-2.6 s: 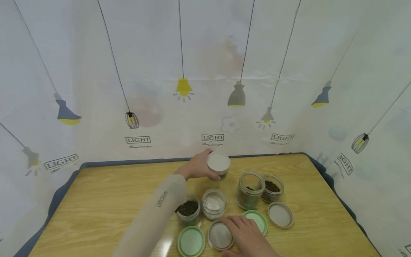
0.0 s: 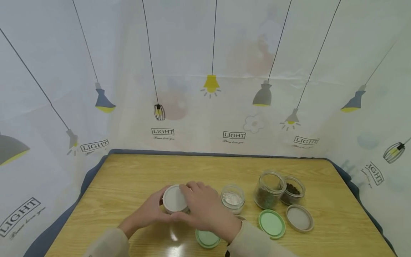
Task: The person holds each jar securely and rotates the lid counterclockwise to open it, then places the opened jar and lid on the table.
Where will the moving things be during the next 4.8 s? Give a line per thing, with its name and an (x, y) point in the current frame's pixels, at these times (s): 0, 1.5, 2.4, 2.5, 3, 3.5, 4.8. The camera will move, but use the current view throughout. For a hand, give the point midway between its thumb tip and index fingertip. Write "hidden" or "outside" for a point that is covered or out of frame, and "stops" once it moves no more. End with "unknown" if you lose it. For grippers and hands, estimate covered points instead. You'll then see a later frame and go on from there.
small clear jar of dark brown beans: (176, 206) (192, 223) (195, 224) (195, 224) (195, 225) (197, 224) (199, 224)
round light grey jar lid: (176, 198) (193, 215) (200, 216) (200, 216) (200, 218) (202, 216) (206, 218)
left hand: (182, 198) (199, 214) (206, 213) (206, 212) (206, 214) (208, 213) (210, 216)
right hand: (178, 197) (190, 213) (193, 209) (193, 211) (193, 217) (194, 206) (194, 212)

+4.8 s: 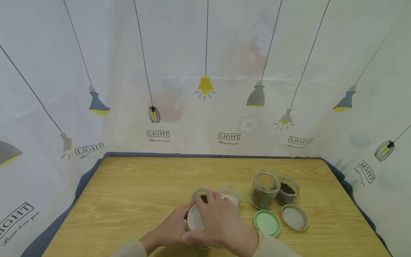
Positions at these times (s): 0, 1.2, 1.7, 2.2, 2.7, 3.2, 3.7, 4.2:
small clear jar of dark brown beans: (195, 226) (196, 225) (197, 227) (198, 230) (198, 231) (199, 230) (192, 223) (179, 215)
round light grey jar lid: (200, 218) (201, 218) (201, 220) (201, 222) (201, 222) (200, 216) (207, 206) (204, 210)
left hand: (205, 217) (207, 217) (207, 218) (207, 222) (207, 220) (205, 220) (198, 217) (184, 211)
right hand: (189, 213) (191, 211) (192, 217) (193, 226) (197, 224) (198, 217) (203, 208) (201, 209)

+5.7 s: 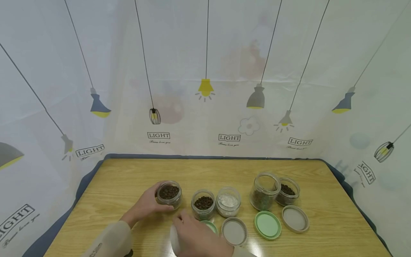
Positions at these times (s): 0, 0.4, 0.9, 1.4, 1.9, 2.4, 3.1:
round light grey jar lid: (176, 239) (172, 240) (172, 235) (172, 233) (173, 229) stops
right hand: (176, 231) (169, 235) (173, 228) (176, 229) (176, 227) (178, 228) (189, 215)

